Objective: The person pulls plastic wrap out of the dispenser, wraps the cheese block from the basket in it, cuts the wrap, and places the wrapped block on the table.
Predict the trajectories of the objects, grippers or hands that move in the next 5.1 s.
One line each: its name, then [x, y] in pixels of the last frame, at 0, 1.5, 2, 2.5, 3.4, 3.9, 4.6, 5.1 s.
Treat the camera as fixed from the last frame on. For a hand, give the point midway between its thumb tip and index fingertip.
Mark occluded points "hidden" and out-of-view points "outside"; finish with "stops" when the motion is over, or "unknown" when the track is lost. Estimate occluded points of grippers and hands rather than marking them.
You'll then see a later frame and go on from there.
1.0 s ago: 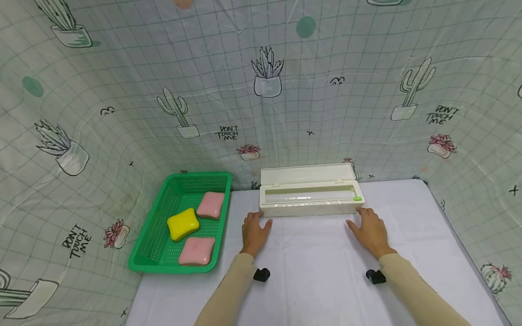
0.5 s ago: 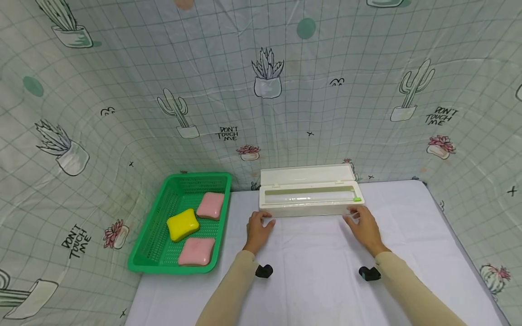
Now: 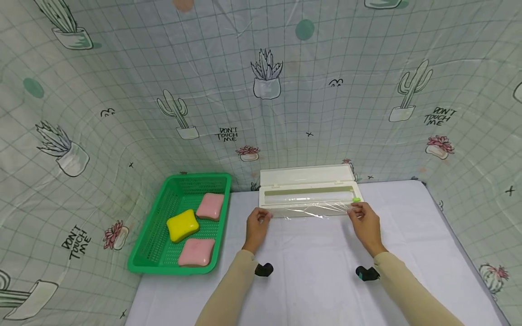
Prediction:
clear plastic wrap sheet: [310, 207] [310, 204] [311, 202] [311, 198] [310, 186] [310, 182] [310, 175] [310, 172]
left hand: [272, 213] [272, 207] [270, 204] [267, 197] [263, 178] [261, 169] [258, 158] [258, 150]
right hand: [351, 206] [353, 203] [356, 200] [357, 191] [360, 170] [361, 158] [363, 146] [365, 138]

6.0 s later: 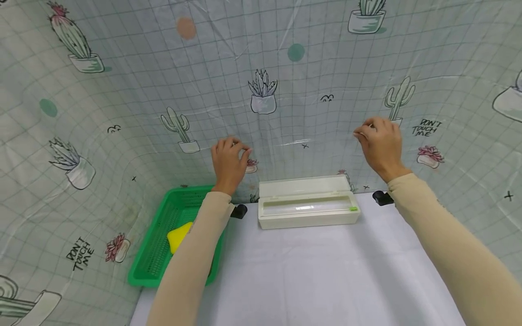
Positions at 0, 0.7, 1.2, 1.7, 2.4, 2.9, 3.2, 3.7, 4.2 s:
clear plastic wrap sheet: [305, 175] [305, 170] [306, 167] [306, 167] [310, 186] [315, 234] [314, 252] [315, 266] [316, 270]
left hand: [252, 149] [251, 140] [249, 135] [249, 134] [248, 175] [260, 256] [260, 284] [267, 316] [271, 323]
right hand: [357, 133] [359, 122] [361, 117] [361, 117] [377, 162] [386, 248] [381, 285] [375, 316] [377, 322]

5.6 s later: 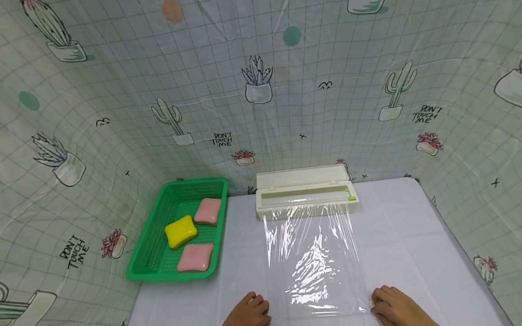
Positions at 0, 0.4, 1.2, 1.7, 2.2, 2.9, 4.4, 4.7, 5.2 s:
left hand: [272, 322] [271, 324] [255, 288] [236, 265] [218, 249] [205, 244] [208, 253] stops

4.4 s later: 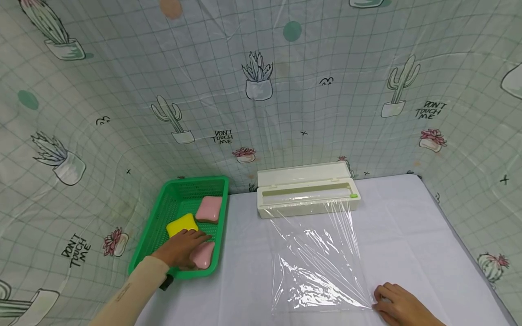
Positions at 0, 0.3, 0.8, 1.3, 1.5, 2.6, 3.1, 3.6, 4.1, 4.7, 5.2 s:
pink cheese block: [197, 254] [197, 255] [197, 255] [195, 246] [193, 242] [215, 232] [252, 248] [284, 261] [300, 267] [313, 270] [319, 273]
left hand: [210, 252] [210, 253] [209, 254] [205, 244] [203, 239] [221, 230] [260, 244] [291, 257] [306, 262] [319, 264] [324, 268]

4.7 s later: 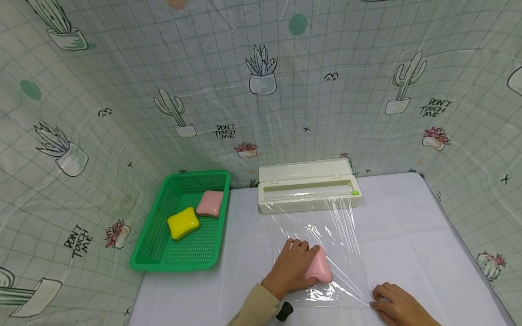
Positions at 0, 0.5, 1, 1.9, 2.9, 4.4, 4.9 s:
clear plastic wrap sheet: [316, 254] [316, 254] [316, 254] [316, 252] [313, 244] [313, 241] [313, 238]
left hand: [318, 260] [324, 264] [325, 265] [277, 296] [275, 275] [310, 280] [307, 267]
right hand: [374, 305] [373, 305] [373, 305] [372, 304] [363, 270] [326, 273] [323, 266]

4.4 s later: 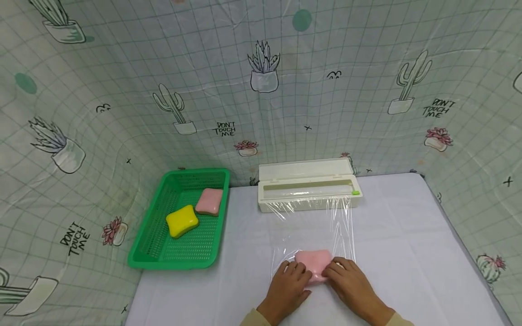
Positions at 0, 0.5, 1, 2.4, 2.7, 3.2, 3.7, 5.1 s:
clear plastic wrap sheet: [312, 241] [312, 237] [311, 233] [310, 223] [310, 222] [310, 220] [308, 218] [307, 216]
pink cheese block: [314, 266] [313, 262] [313, 254] [310, 238] [310, 235] [307, 231] [305, 228] [305, 225]
left hand: [310, 280] [306, 267] [306, 254] [301, 227] [304, 230] [303, 235] [302, 229] [302, 225]
right hand: [325, 273] [323, 266] [324, 251] [319, 225] [319, 224] [313, 231] [315, 227] [313, 224]

